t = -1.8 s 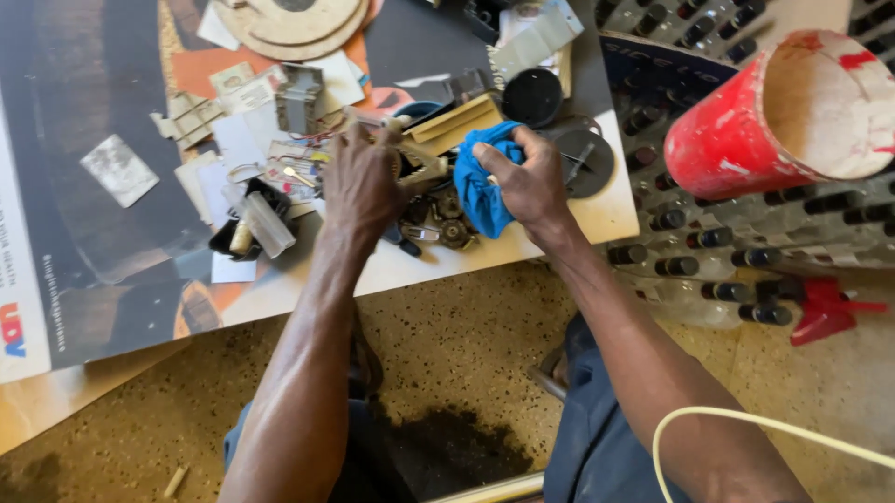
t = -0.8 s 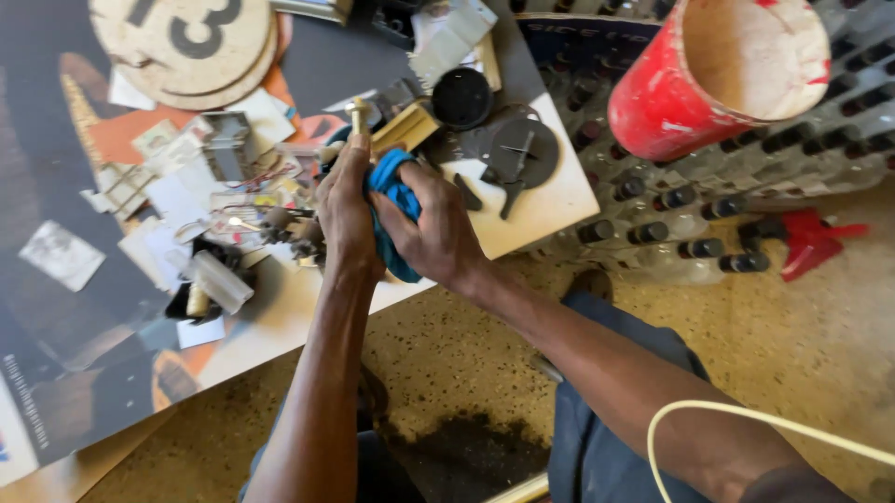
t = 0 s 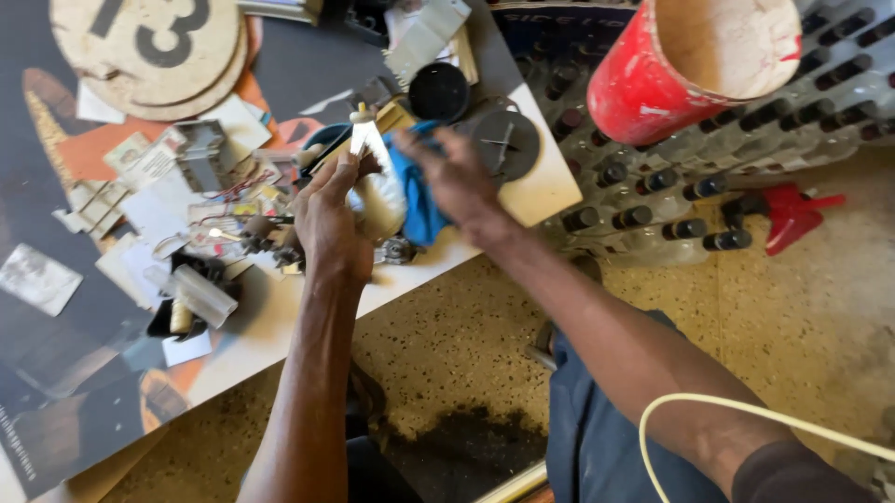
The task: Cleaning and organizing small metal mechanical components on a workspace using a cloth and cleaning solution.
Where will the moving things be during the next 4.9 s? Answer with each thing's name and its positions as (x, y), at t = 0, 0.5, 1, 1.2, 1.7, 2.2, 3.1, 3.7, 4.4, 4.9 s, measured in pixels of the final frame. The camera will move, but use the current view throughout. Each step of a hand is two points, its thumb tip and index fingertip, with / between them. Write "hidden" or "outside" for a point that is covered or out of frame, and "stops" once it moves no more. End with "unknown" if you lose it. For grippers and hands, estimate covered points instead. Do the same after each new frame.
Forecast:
blue cloth: (418, 189) (378, 208) (380, 204) (414, 223) (452, 200) (725, 78) (543, 170) (519, 166) (485, 166) (444, 164)
shiny trophy ornament with red center: (373, 179) (349, 141) (345, 169) (335, 171) (409, 114) (746, 16) hidden hidden hidden hidden
black plastic disc: (505, 144) (505, 144) (505, 144) (505, 144) (505, 144) (505, 144) (505, 144) (505, 144) (448, 139) (379, 138)
left hand: (346, 155)/(358, 152) (349, 139)/(371, 143) (328, 143)/(347, 147) (302, 147)/(327, 129) (331, 134)/(360, 138) (347, 187)/(327, 172) (367, 184)/(351, 145) (359, 156)/(368, 153) (467, 204)/(456, 168) (413, 160)/(359, 92)
right hand: (392, 139)/(399, 151) (355, 202)/(363, 204) (358, 195)/(383, 186) (387, 187)/(431, 200) (423, 148)/(435, 167) (764, 40)/(740, 69) (541, 136)/(543, 142) (504, 147)/(529, 123) (473, 146)/(509, 150) (427, 148)/(432, 110)

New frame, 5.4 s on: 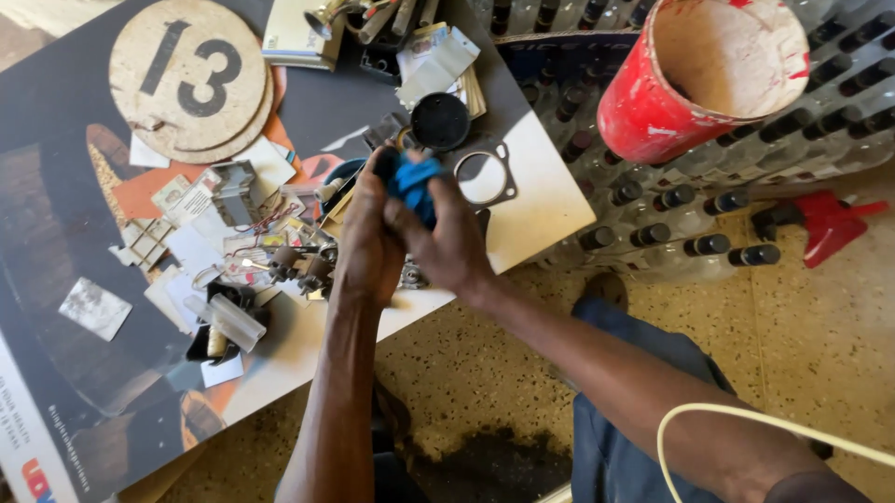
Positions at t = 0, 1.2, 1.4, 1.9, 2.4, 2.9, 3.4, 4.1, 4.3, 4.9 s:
blue cloth: (415, 184) (425, 191) (435, 172) (401, 225) (401, 246) (441, 187) (457, 175) (469, 237) (491, 235) (753, 46)
black plastic disc: (387, 170) (389, 219) (398, 202) (350, 201) (346, 201) (382, 210) (397, 218) (410, 210) (434, 200) (711, 24)
small cream cylinder: hidden hidden hidden (401, 262) (417, 283) (434, 248) (451, 211) (481, 242) (504, 237) (751, 51)
left hand: (369, 180)/(383, 150) (342, 181)/(373, 207) (404, 168)/(366, 153) (307, 176)/(342, 146) (296, 176)/(332, 144) (346, 172)/(366, 172) (373, 162)/(401, 180) (381, 165)/(414, 160) (384, 167)/(424, 188) (361, 180)/(373, 188)
right hand: (379, 208)/(394, 176) (400, 191)/(413, 196) (410, 172)/(417, 167) (379, 229)/(401, 177) (397, 255)/(396, 242) (437, 188)/(441, 171) (451, 169)/(454, 156) (432, 212)/(454, 216) (466, 197)/(485, 211) (743, 14)/(771, 21)

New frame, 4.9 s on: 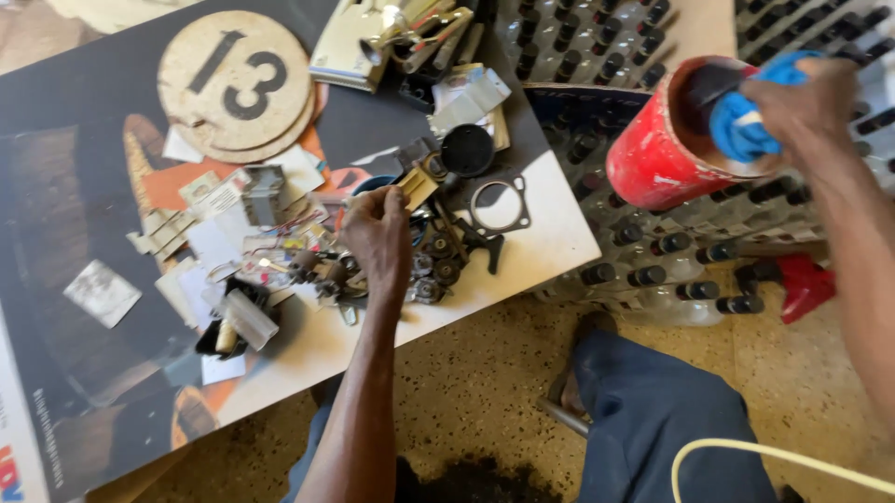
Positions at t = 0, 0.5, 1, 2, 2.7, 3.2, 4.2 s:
blue cloth: (751, 115) (778, 203) (533, 236) (510, 198) (520, 197) (461, 243) (473, 282)
tan ribbed rectangular piece: (411, 190) (411, 190) (411, 190) (486, 207) (473, 255) (427, 192) (404, 226)
small cream cylinder: (750, 119) (808, 205) (542, 240) hidden hidden hidden (492, 301)
left hand: (396, 192)/(406, 200) (367, 196)/(373, 190) (386, 225)/(369, 199) (486, 201)/(499, 226) (466, 201)/(482, 225) (438, 180)/(415, 178) (367, 183)/(389, 171)
right hand: (743, 87)/(767, 95) (818, 145)/(852, 180) (525, 200)/(538, 215) (489, 197)/(515, 170) (511, 190)/(527, 183) (425, 250)/(447, 230) (444, 245)/(475, 267)

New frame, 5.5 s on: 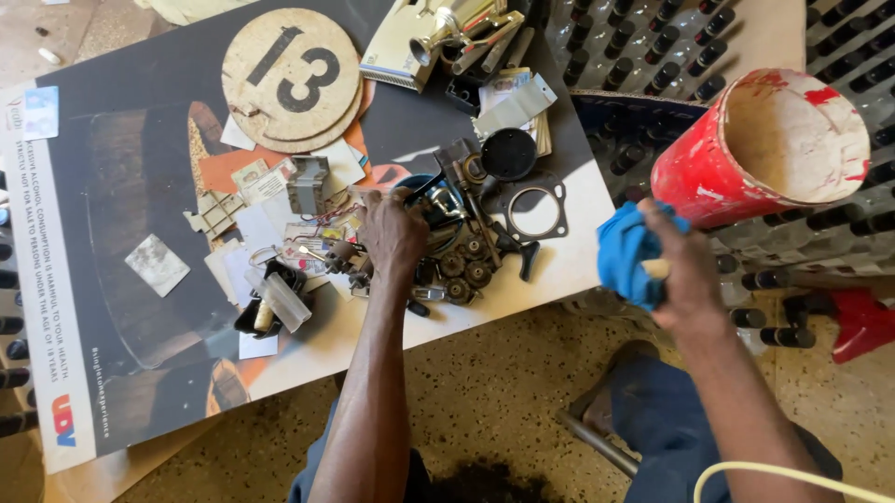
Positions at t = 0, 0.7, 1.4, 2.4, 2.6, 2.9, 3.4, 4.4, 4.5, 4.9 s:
blue cloth: (632, 253) (576, 235) (525, 220) (502, 238) (510, 240) (523, 248) (599, 188) (669, 242) (788, 213) (842, 116)
long black bracket: (422, 191) (412, 149) (496, 169) (491, 188) (506, 188) (518, 196) (528, 228) (593, 214) (720, 165) (787, 112)
small cream cylinder: (654, 267) (595, 248) hidden hidden hidden hidden (597, 216) (673, 266) (792, 238) (840, 121)
left hand: (423, 206)/(417, 194) (398, 168)/(405, 168) (492, 194)/(485, 187) (482, 169)/(509, 179) (484, 172)/(506, 184) (504, 189)/(490, 156) (487, 177)/(516, 185) (546, 187)/(578, 209) (533, 185)/(552, 195) (457, 181)/(469, 190)
right hand: (650, 204)/(649, 264) (581, 190)/(587, 221) (506, 229)/(508, 232) (500, 266)/(498, 238) (490, 268)/(506, 231) (505, 251)/(507, 244) (578, 183)/(599, 177) (638, 206)/(654, 267) (765, 164)/(778, 207) (835, 90)/(848, 99)

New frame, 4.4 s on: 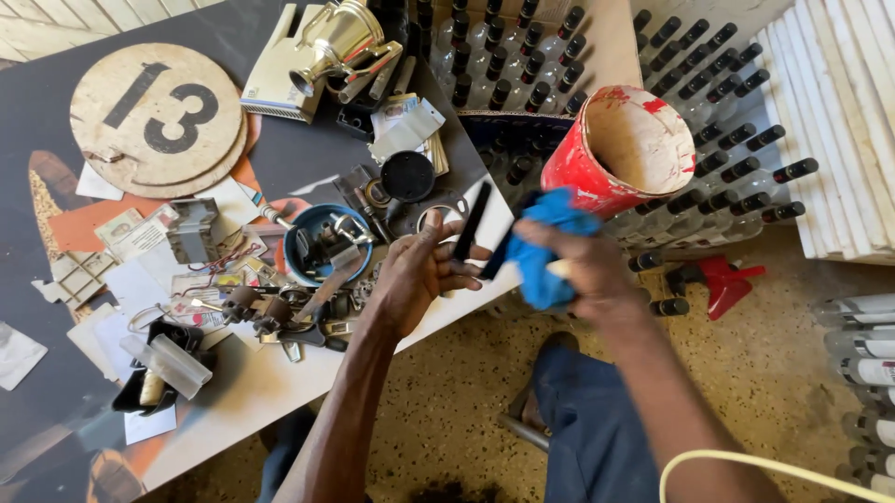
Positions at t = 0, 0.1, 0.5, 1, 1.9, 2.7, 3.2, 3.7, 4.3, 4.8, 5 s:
blue cloth: (548, 247) (633, 211) (664, 126) (599, 171) (548, 188) (473, 221) (435, 218) (435, 242) (428, 241) (438, 247) (415, 280)
long black bracket: (482, 231) (576, 176) (627, 125) hidden hidden (562, 144) stops
small round black part: hidden hidden hidden hidden hidden (381, 227) (409, 253) (406, 256) (402, 260) (395, 240) (390, 235)
small cream cylinder: (559, 267) (643, 230) (665, 130) (627, 160) (542, 227) (469, 247) (456, 366) hidden hidden hidden hidden
left hand: (435, 211)/(471, 227) (422, 210)/(445, 217) (352, 214)/(366, 221) (345, 214)/(362, 227) (298, 255)/(306, 220) (390, 229)/(383, 209) (428, 241)/(435, 234) (401, 215)/(417, 209) (402, 221)/(408, 215) (381, 217)/(401, 214) (378, 220)/(400, 214)
right hand: (518, 218)/(540, 271) (609, 172)/(624, 207) (656, 106)/(666, 112) (614, 178)/(620, 184) (513, 180)/(524, 187) (427, 214)/(452, 217) (425, 217)/(433, 216) (420, 221)/(434, 236) (420, 232)/(424, 220) (414, 212)/(430, 244) (380, 259)/(413, 282)

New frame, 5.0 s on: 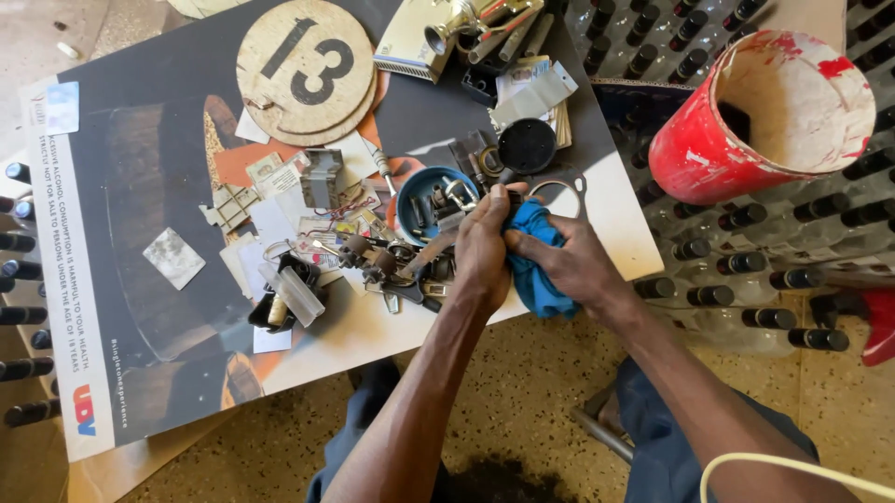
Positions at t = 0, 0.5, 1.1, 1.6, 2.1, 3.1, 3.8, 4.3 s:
blue cloth: (536, 254) (863, 126) (606, 228) (566, 216) (557, 227) (517, 214) (552, 270) (545, 256)
small silver metal fitting: (457, 193) (457, 193) (469, 190) (481, 187) (539, 201) hidden (520, 219) hidden
left hand: (503, 187)/(525, 182) (415, 193)/(421, 181) (465, 202)/(459, 185) (472, 171)/(473, 162) (557, 227)/(550, 193) (501, 175)/(514, 183) (558, 211)/(537, 203) (524, 181)/(532, 221)
right hand: (502, 227)/(532, 256) (848, 68)/(844, 111) (582, 200)/(605, 229) (550, 181)/(574, 201) (548, 203)/(547, 210) (514, 211)/(502, 218) (526, 223)/(532, 247) (521, 240)/(536, 246)

